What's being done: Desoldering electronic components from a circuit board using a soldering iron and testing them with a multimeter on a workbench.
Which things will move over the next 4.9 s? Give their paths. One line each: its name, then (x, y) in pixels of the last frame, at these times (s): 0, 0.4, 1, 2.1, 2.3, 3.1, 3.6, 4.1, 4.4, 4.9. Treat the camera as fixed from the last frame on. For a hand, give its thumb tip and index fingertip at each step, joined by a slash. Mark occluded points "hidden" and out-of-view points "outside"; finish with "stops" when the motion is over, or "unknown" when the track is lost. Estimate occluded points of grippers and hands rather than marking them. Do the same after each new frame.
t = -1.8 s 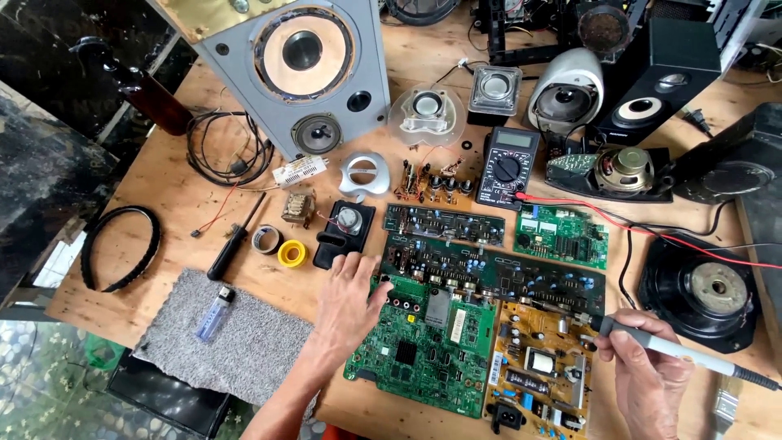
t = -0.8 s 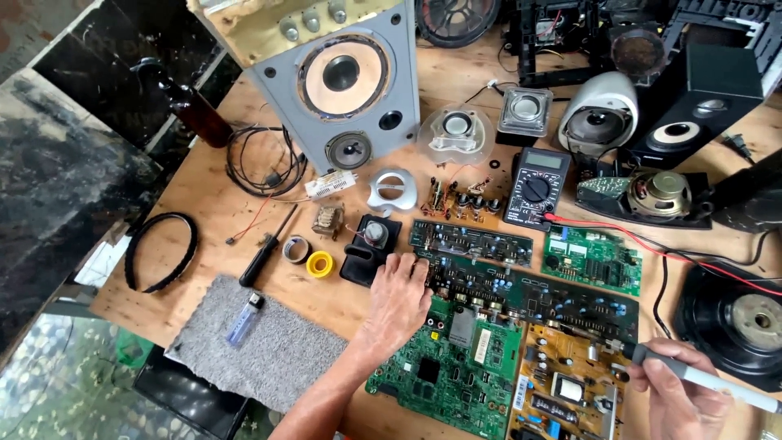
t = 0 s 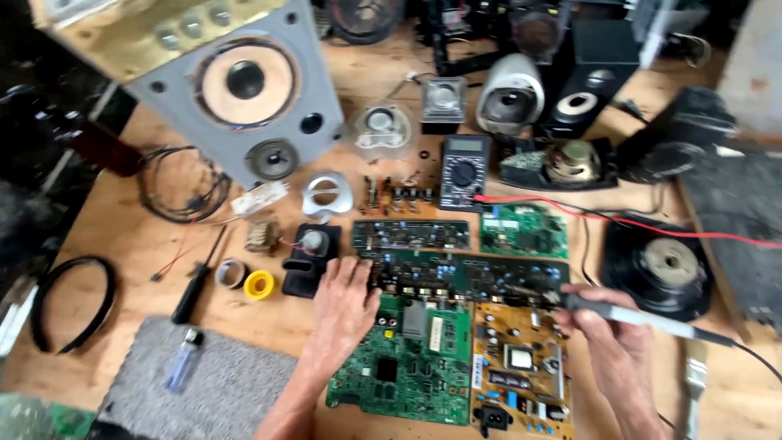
gray soldering iron: (621, 314) (602, 288) (564, 284) (550, 292) (549, 279) (503, 225) (478, 211) (468, 230) stops
left hand: (377, 289)/(366, 263) (377, 292)/(366, 265) (376, 293)/(366, 267) (427, 303)/(420, 269) (439, 312)/(427, 268) (432, 283)/(426, 241) (432, 281)/(419, 237) (389, 257)/(377, 223) (270, 281)/(258, 258) (269, 302)/(280, 274)
right hand: (579, 314)/(584, 297) (560, 287)/(564, 273) (529, 282)/(528, 278) (516, 289)/(522, 272) (525, 282)/(531, 266) (473, 228)/(475, 221) (452, 222)/(455, 217) (442, 233)/(442, 227) (441, 228)/(445, 234) (435, 226)/(459, 236)

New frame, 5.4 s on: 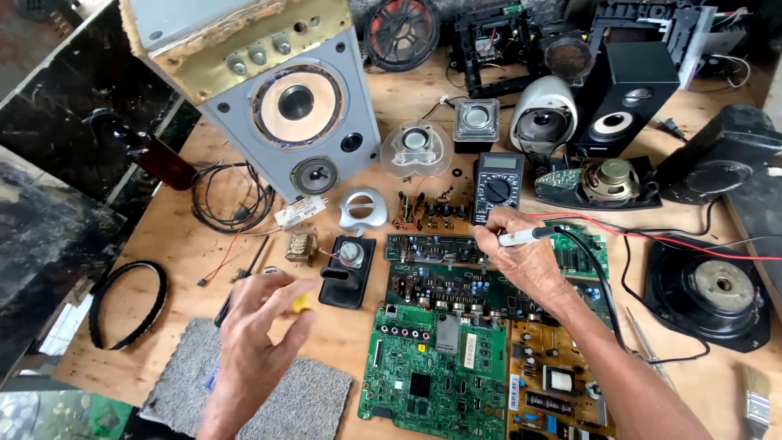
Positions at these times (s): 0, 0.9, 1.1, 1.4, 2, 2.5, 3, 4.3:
gray soldering iron: (510, 240) (482, 241) (487, 240) (497, 236) (493, 239) (497, 234) (503, 231) (511, 227)
yellow solder wire spool: (299, 302) (408, 242) (417, 241) (423, 245) (425, 251) (422, 253) (423, 252) (417, 256)
left hand: (311, 312)/(313, 278) (397, 240)/(405, 235) (407, 240)/(411, 238) (419, 244)/(420, 245) (422, 249)/(423, 254) (436, 261)/(428, 257) (423, 251)/(424, 238) (415, 249)/(421, 235)
right hand: (476, 230)/(500, 244) (452, 233)/(466, 248) (456, 228)/(462, 240) (458, 229)/(454, 221) (455, 231)/(452, 238) (457, 229)/(458, 237) (460, 226)/(462, 234) (468, 222)/(475, 234)

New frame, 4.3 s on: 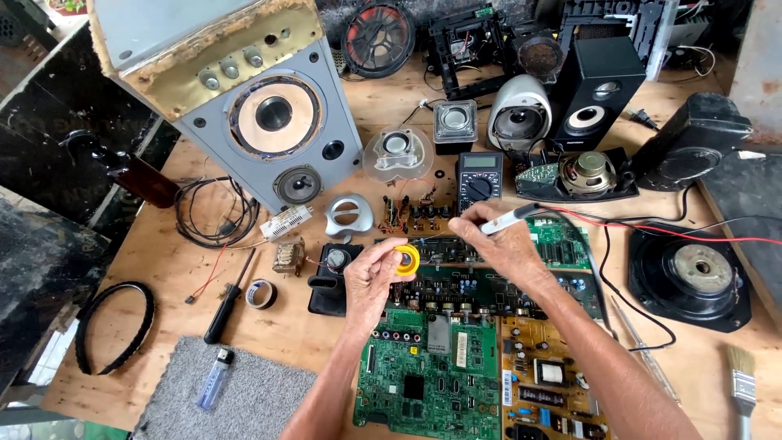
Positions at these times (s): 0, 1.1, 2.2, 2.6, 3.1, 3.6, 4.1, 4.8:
gray soldering iron: (495, 225) (524, 222) (518, 224) (519, 223) (518, 224) (518, 223) (515, 225) (507, 223)
left hand: (402, 253)/(407, 238) (404, 253)/(415, 240) (409, 254)/(423, 242) stops
right hand: (453, 223)/(461, 234) (482, 228)/(489, 217) (484, 227)/(489, 218) (483, 228)/(488, 218) (482, 228)/(487, 222) (484, 227)/(490, 221) (483, 230)/(489, 223) (475, 230)/(482, 222)

